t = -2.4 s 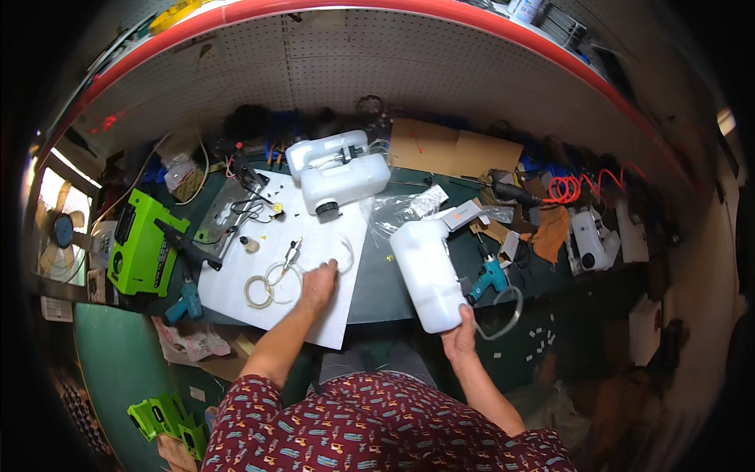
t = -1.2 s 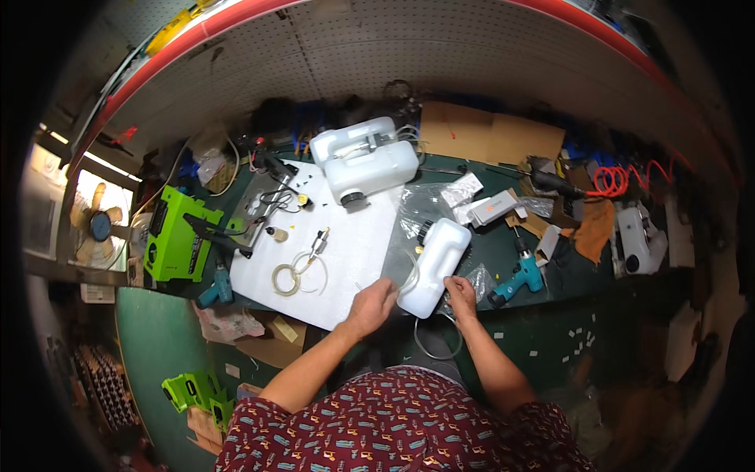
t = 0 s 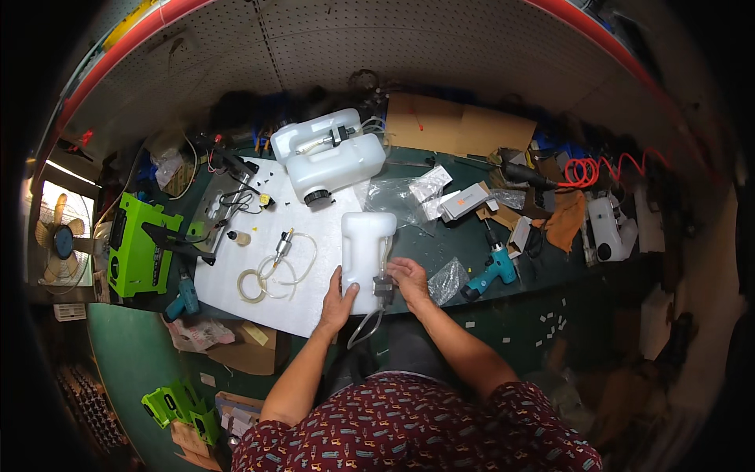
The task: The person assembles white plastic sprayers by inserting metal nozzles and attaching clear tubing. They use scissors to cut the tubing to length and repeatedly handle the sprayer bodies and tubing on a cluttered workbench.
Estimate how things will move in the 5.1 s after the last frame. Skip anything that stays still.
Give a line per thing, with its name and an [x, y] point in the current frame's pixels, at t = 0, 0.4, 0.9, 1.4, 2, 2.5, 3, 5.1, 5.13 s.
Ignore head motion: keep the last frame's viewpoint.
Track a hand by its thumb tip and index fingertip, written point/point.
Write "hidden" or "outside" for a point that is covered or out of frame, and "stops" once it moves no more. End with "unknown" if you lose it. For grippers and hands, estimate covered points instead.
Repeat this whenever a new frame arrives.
white plastic sprayer tank with black cap: [367, 260] [369, 261] [366, 262] [364, 248] [364, 247] [363, 248] [363, 243] [406, 258] [406, 258]
short clear tube: [314, 251] [314, 251] [314, 243] [372, 279] [369, 278] [369, 278] [332, 283] [375, 253] [389, 252]
small pump with metal nozzle and clear tubing: [383, 288] [386, 289] [386, 292] [381, 295] [381, 292] [381, 291] [379, 296] [455, 330] [455, 330]
left hand: [356, 286]/[338, 267] [351, 285]/[336, 270] [317, 263]/[311, 259] [363, 286]/[366, 281] [361, 283]/[362, 280] [363, 286]/[363, 280] [377, 283]/[375, 275] [348, 275]/[350, 276] [363, 275]/[364, 275]
right hand: [390, 270]/[392, 260] [389, 271]/[389, 261] [388, 268]/[387, 259] [393, 256]/[384, 258] [383, 256]/[385, 257] [381, 253]/[384, 253] [380, 252]/[382, 252] [408, 278]/[404, 277] [419, 279]/[415, 277]

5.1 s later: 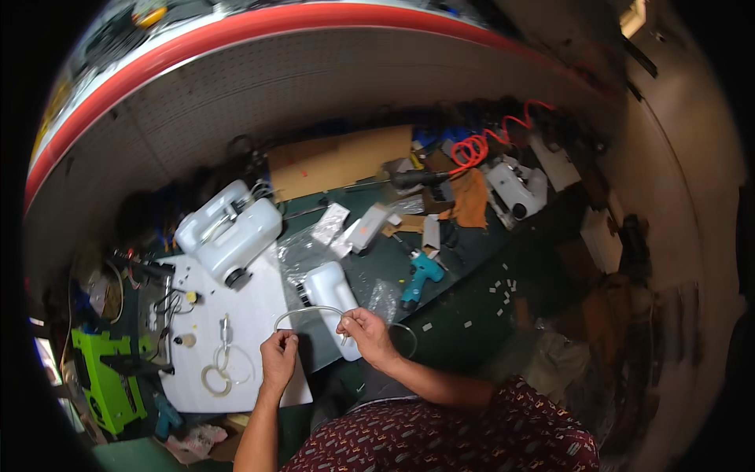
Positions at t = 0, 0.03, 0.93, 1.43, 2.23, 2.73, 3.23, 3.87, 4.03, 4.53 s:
white plastic sprayer tank with black cap: [333, 297] [333, 297] [333, 297] [333, 297] [333, 297] [333, 297] [326, 313] [308, 312] stops
short clear tube: [307, 309] [318, 304] [494, 238] [459, 231] [367, 258] hidden hidden hidden hidden hidden
black-handled scissors: hidden hidden [444, 221] [449, 281] [390, 300] [278, 328] [256, 348] stops
small pump with metal nozzle and clear tubing: [412, 337] [412, 337] [412, 337] [412, 337] [412, 337] [412, 337] [402, 361] [351, 322] [338, 312] [341, 313]
left hand: [293, 337]/[295, 337] [305, 332]/[307, 332] [431, 247]/[427, 235] [441, 308]/[435, 298] [386, 314]/[378, 310] [290, 345]/[277, 345] [337, 322]/[305, 318] [301, 335]/[298, 344] [301, 334]/[300, 343] [303, 340]/[304, 349]
right hand: [346, 320]/[342, 320] [356, 317]/[352, 317] [511, 262]/[506, 263] [478, 248]/[476, 249] [401, 271]/[402, 269] [385, 281]/[387, 270] [332, 313]/[332, 304] [335, 318]/[320, 312] [351, 303]/[337, 286] [357, 311]/[341, 280]

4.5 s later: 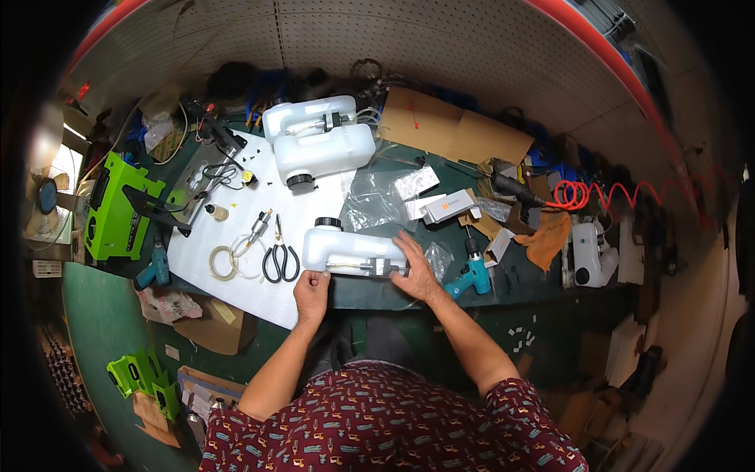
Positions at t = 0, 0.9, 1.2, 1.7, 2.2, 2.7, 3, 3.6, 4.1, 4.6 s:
white plastic sprayer tank with black cap: [353, 254] [345, 255] [338, 251] [339, 244] [352, 253] [336, 261] [333, 269] [301, 260] [302, 264] [303, 268]
black-handled scissors: [280, 255] [280, 251] [285, 252] [292, 259] [337, 229] [281, 266] [278, 311] [323, 294] [332, 295] [330, 307]
small pump with metal nozzle and clear tubing: [379, 268] [376, 269] [368, 274] [368, 273] [339, 270] [311, 267] [315, 267] [283, 247] stops
left hand: [328, 272]/[324, 281] [293, 273]/[285, 269] [288, 268]/[272, 246] [309, 272]/[290, 247] [332, 251]/[334, 219] [295, 280]/[282, 257] [298, 330]/[280, 299] [333, 312]/[329, 287] [344, 302]/[342, 289] [338, 317]/[335, 298]
right hand: [394, 274]/[396, 238] [378, 282]/[380, 236] [369, 283]/[375, 241] [362, 281]/[380, 241] [335, 293]/[348, 271] [370, 266]/[347, 220] [374, 275]/[359, 240] [338, 281]/[338, 235] [333, 288]/[339, 240] [339, 289]/[327, 254]

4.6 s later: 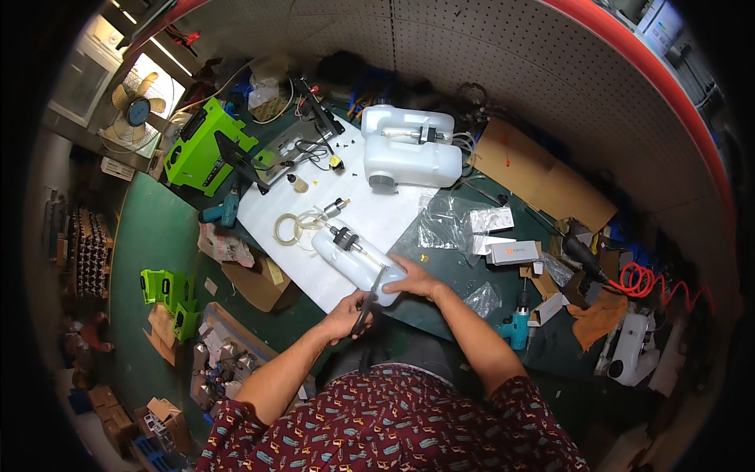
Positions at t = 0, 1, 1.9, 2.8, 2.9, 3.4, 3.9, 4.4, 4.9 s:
black-handled scissors: [367, 304] [367, 322] [353, 313] [332, 289] [339, 294] [341, 317] [338, 319] [340, 319] [346, 304]
small pump with metal nozzle and clear tubing: [344, 240] [338, 248] [336, 248] [334, 250] [337, 249] [331, 254] [328, 262] stops
left hand: [372, 317]/[377, 299] [374, 334]/[376, 313] [353, 328]/[361, 304] [320, 297]/[335, 277] [325, 304]/[338, 282] [339, 312]/[362, 308] [332, 308]/[348, 314] [306, 309]/[299, 293] [345, 332]/[339, 289]
right hand: [384, 292]/[387, 256] [384, 303]/[390, 245] [383, 303]/[388, 245] [381, 307]/[387, 249] [381, 306]/[388, 249] [382, 303]/[384, 248] [344, 298]/[344, 309] [346, 299]/[343, 307] [350, 294]/[348, 301]

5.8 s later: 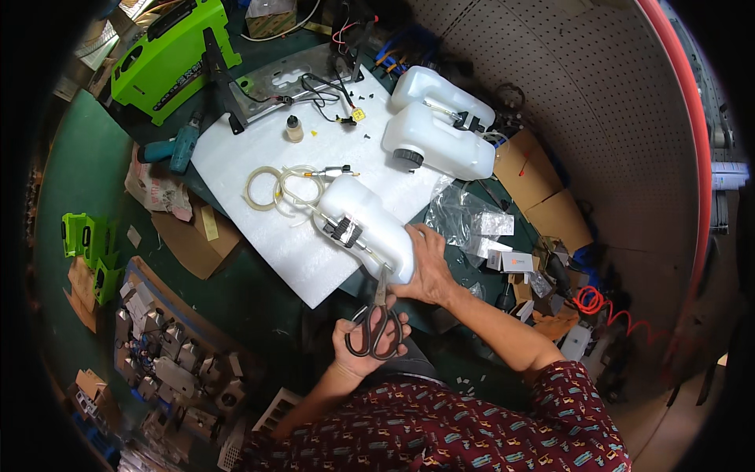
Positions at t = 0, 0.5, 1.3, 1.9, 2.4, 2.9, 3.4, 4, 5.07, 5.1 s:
white plastic sprayer tank with black cap: [366, 229] [361, 238] [346, 240] [346, 227] [349, 234] [368, 234] [354, 239] [378, 244] [370, 232] [370, 231]
black-handled scissors: [377, 319] [378, 323] [297, 284] [349, 305] [351, 309] [366, 296] [389, 278] [460, 211] [454, 221] [454, 221]
small pump with metal nozzle and clear tubing: [343, 231] [337, 245] [324, 254] [327, 238] [329, 243] [336, 247] [334, 269] [343, 256] [338, 235] [337, 232]
left hand: [348, 323]/[392, 297] [369, 335]/[379, 321] [273, 300]/[278, 287] [346, 315]/[347, 312] [344, 314]/[342, 317] [359, 303]/[363, 303] [340, 277]/[322, 251] [331, 234]/[344, 199] [316, 250]/[305, 247] [315, 248]/[304, 248]
right hand: [394, 283]/[409, 227] [394, 292]/[405, 234] [384, 287]/[387, 228] [376, 276]/[386, 217] [375, 268]/[393, 216] [370, 276]/[362, 294] [402, 251]/[393, 269] [464, 209]/[467, 214] [350, 249]/[344, 212] [348, 244]/[344, 209]

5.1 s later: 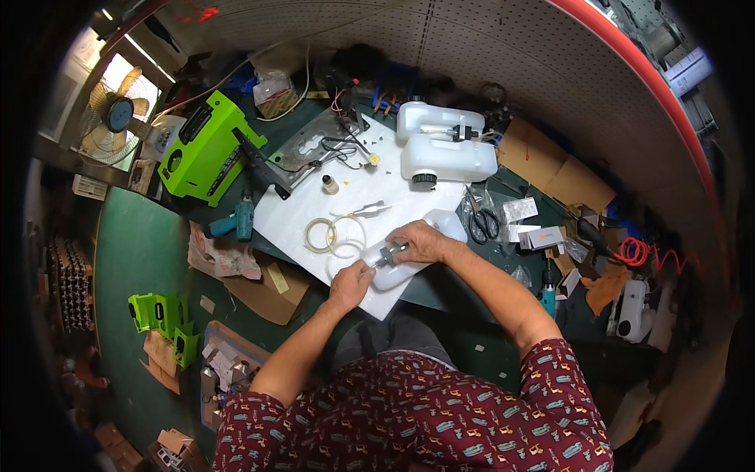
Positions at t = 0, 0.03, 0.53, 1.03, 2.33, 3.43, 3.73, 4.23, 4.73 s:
small pump with metal nozzle and clear tubing: [387, 256] [386, 254] [382, 258] [384, 261] [380, 266] [383, 260] [348, 291] [372, 294] [523, 295]
left hand: [373, 273]/[365, 274] [373, 272]/[364, 274] [384, 267]/[371, 260] [383, 269]/[373, 265] [379, 277]/[374, 265] [388, 273]/[376, 267] [351, 300]/[340, 300] [358, 296]/[356, 286] [477, 246]/[474, 238]
right hand: [399, 265]/[388, 238] [397, 261]/[387, 236] [391, 262]/[389, 241] [393, 262]/[390, 243] [393, 266]/[389, 248] [392, 256]/[394, 248] [394, 255]/[394, 245] [375, 303]/[377, 303] [513, 301]/[511, 288]

